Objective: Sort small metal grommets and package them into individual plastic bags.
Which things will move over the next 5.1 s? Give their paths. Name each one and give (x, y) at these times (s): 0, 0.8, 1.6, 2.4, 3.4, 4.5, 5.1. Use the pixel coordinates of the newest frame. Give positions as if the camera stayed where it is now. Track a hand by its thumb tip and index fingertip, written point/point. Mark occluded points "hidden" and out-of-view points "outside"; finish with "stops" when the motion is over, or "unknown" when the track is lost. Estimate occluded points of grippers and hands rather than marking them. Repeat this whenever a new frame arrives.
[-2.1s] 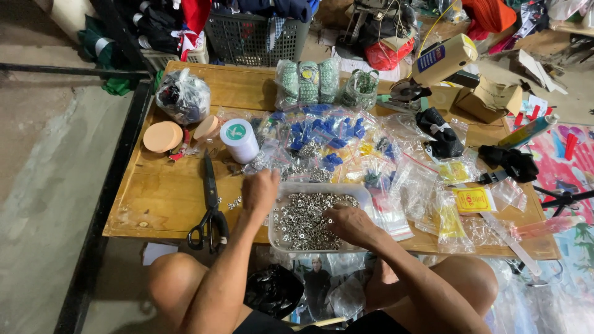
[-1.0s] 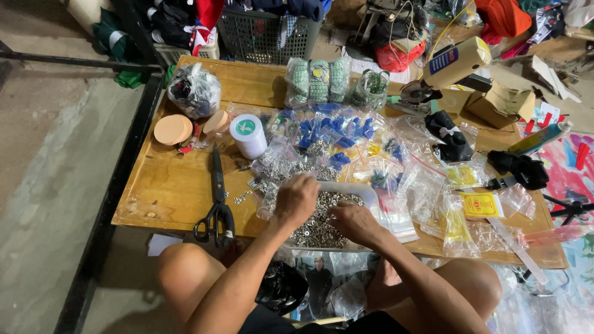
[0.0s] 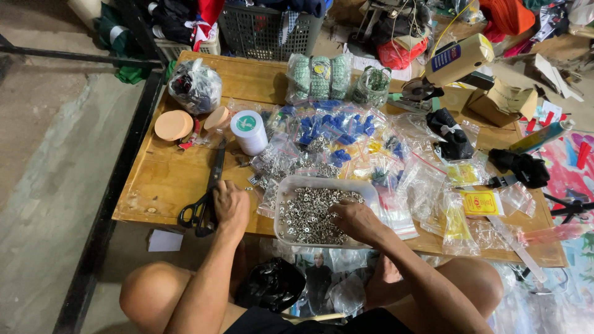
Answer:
left hand: (235, 197)/(232, 191) (249, 183)/(245, 184) (269, 172)/(262, 182) (328, 198)/(319, 203) (248, 188)/(242, 192) (266, 166)/(261, 182) (313, 177)/(305, 186)

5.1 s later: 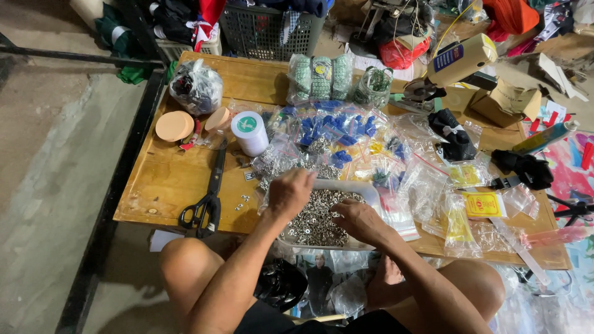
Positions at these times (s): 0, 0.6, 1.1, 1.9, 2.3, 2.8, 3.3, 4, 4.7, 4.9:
left hand: (315, 174)/(307, 183) (256, 189)/(250, 192) (254, 192)/(248, 197) (269, 171)/(267, 174) (321, 185)/(314, 193) (311, 176)/(312, 182) (250, 205)/(251, 201) (252, 197)/(251, 199) (246, 199)/(248, 197) (247, 205)/(247, 207)

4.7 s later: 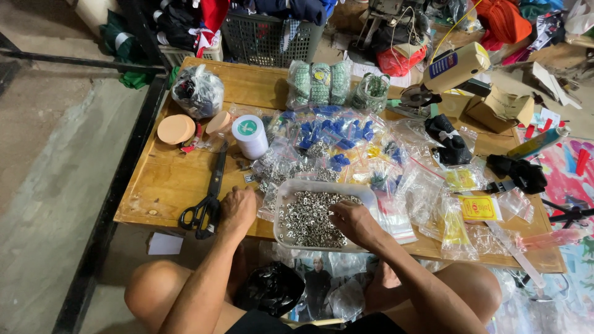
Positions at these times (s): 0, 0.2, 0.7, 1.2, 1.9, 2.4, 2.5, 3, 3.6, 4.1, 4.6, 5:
left hand: (247, 204)/(249, 202) (248, 210)/(248, 212) (248, 204)/(249, 202) (247, 209)/(247, 207) (311, 202)/(312, 204) (243, 221)/(247, 215) (247, 219)/(246, 215) (246, 207)/(247, 206) (300, 201)/(303, 205) (249, 218)/(246, 220) (240, 210)/(240, 204) (244, 210)/(243, 210)

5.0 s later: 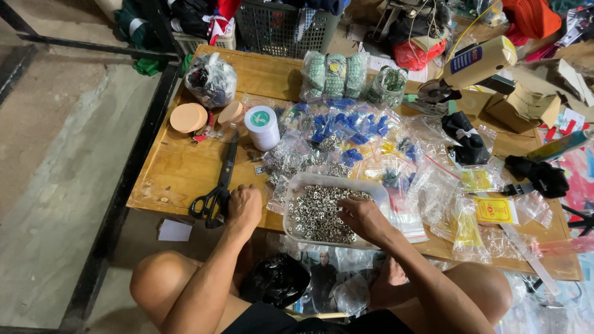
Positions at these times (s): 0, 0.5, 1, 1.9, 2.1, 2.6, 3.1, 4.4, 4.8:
small clear zip bag: hidden hidden hidden hidden hidden hidden hidden (413, 229) (365, 203)
left hand: (253, 198)/(251, 198) (302, 191)/(305, 192) (247, 191)/(246, 193) (245, 202)/(237, 192) (239, 196)/(236, 190) (236, 196)/(239, 190) (321, 216)/(323, 212) (326, 210)/(328, 199) (375, 234)/(359, 196)
right hand: (339, 213)/(333, 206) (339, 213)/(335, 206) (338, 214)/(334, 209) (337, 219)/(334, 212) (337, 223)/(335, 215) (337, 221)/(336, 214) (342, 228)/(339, 223) (410, 216)/(411, 215) (374, 189)/(373, 196)

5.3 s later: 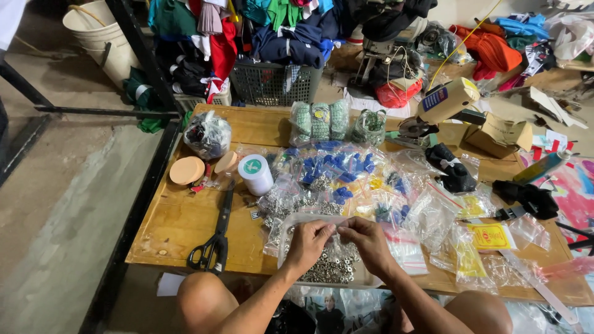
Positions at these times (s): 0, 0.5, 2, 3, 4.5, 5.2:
small clear zip bag: (336, 232) (341, 233) (336, 234) (334, 235) (310, 231) (326, 239)
left hand: (335, 227)/(339, 228) (338, 233)/(322, 237) (338, 239)/(327, 238) (342, 251)/(340, 223) (324, 236)/(324, 220) (339, 252)/(338, 234)
right hand: (340, 229)/(339, 234) (340, 232)/(344, 213) (337, 240)/(344, 237) (336, 239)/(327, 233) (331, 260)/(330, 253) (341, 237)/(337, 229)

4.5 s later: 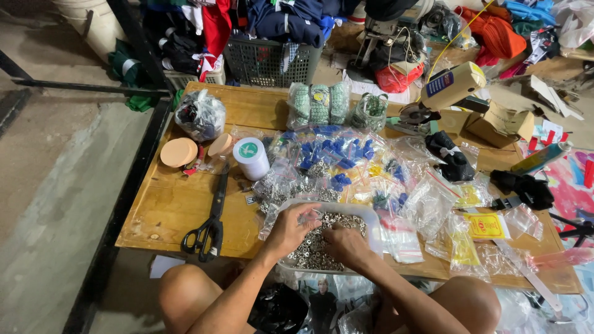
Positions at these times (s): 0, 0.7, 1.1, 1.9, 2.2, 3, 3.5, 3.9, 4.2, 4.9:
small clear zip bag: (307, 219) (323, 226) (323, 232) (308, 213) (310, 217) (326, 227) (315, 217) (306, 211) (314, 217) (312, 216)
left hand: (322, 224)/(322, 207) (337, 240)/(335, 222) (340, 242)/(340, 226) (322, 221)/(318, 203) (323, 227)/(321, 207) (341, 240)/(340, 226) (325, 226)/(326, 211) (319, 218)/(316, 202) (325, 229)/(325, 210) (322, 226)/(321, 208)
right hand: (327, 247)/(326, 240) (339, 225)/(335, 217) (334, 225)/(324, 220) (329, 245)/(333, 235) (323, 246)/(322, 244) (334, 223)/(330, 216) (336, 221)/(332, 216) (313, 251)/(311, 244) (335, 224)/(331, 218) (339, 249)/(343, 234)

